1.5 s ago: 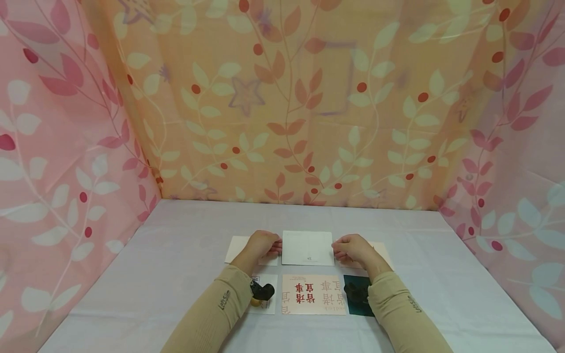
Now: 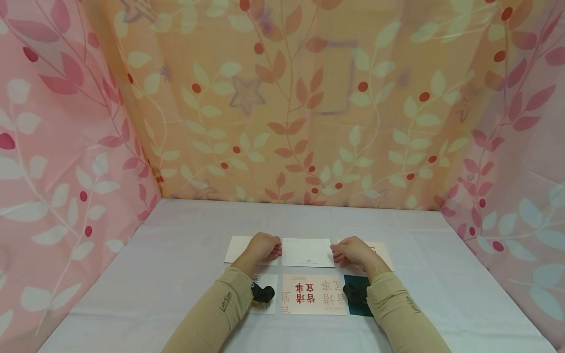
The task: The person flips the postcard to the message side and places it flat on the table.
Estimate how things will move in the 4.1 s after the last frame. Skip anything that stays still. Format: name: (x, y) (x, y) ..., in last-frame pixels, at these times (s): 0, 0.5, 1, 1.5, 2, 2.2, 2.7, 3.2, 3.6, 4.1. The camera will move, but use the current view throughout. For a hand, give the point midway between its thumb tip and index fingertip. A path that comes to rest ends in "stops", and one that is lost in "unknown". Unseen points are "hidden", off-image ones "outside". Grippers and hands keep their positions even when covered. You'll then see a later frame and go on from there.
white postcard: (307, 252) (307, 252) (295, 247) stops
left hand: (279, 244) (279, 244) (280, 243) (286, 241) (295, 241) (300, 240) (315, 239) (326, 243) (333, 245) (335, 246)
right hand: (331, 252) (331, 251) (334, 250) (339, 244) (352, 244) (357, 245) (373, 245) (381, 247) (384, 248) (388, 249)

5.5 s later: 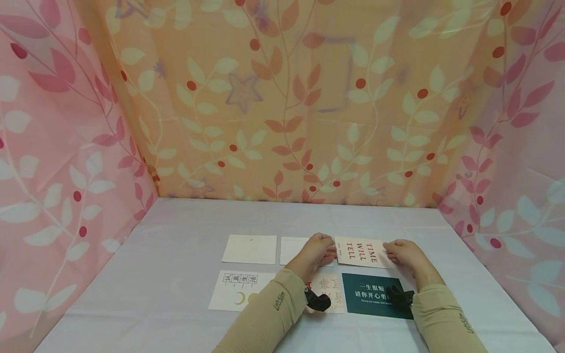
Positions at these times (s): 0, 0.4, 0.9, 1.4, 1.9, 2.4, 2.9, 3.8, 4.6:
left hand: (333, 241) (334, 241) (339, 245) (342, 248) stops

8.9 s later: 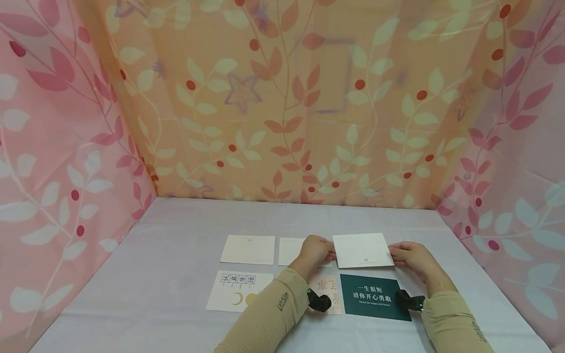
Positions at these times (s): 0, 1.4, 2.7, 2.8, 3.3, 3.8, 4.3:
right hand: (389, 250) (387, 256) (388, 257) (388, 257) (388, 255) (391, 253) (399, 261)

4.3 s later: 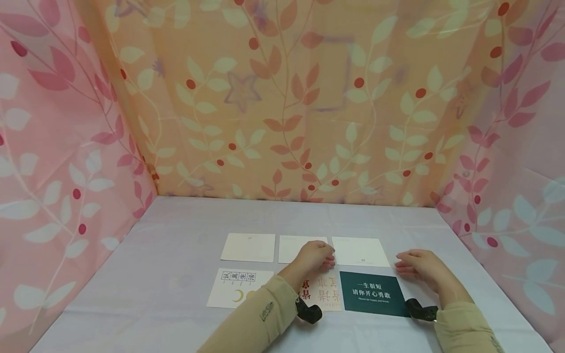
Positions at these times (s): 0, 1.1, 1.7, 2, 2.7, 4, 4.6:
left hand: (333, 251) (339, 268) stops
right hand: (398, 258) (407, 275) (405, 277) stops

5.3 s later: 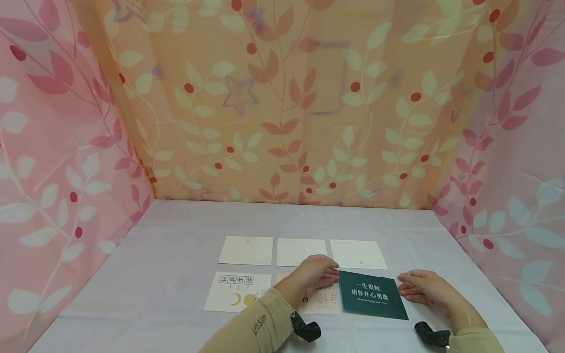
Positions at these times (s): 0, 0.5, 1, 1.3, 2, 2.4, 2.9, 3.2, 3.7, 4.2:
dark green postcard: (372, 295) (372, 294) (373, 293) (374, 293) (373, 292) (371, 289) (371, 284) (370, 284) (372, 279) (373, 271)
left hand: (337, 269) (337, 265) (344, 275) (346, 277) (345, 276) (343, 273) (341, 270) (341, 269) (342, 272) (344, 275)

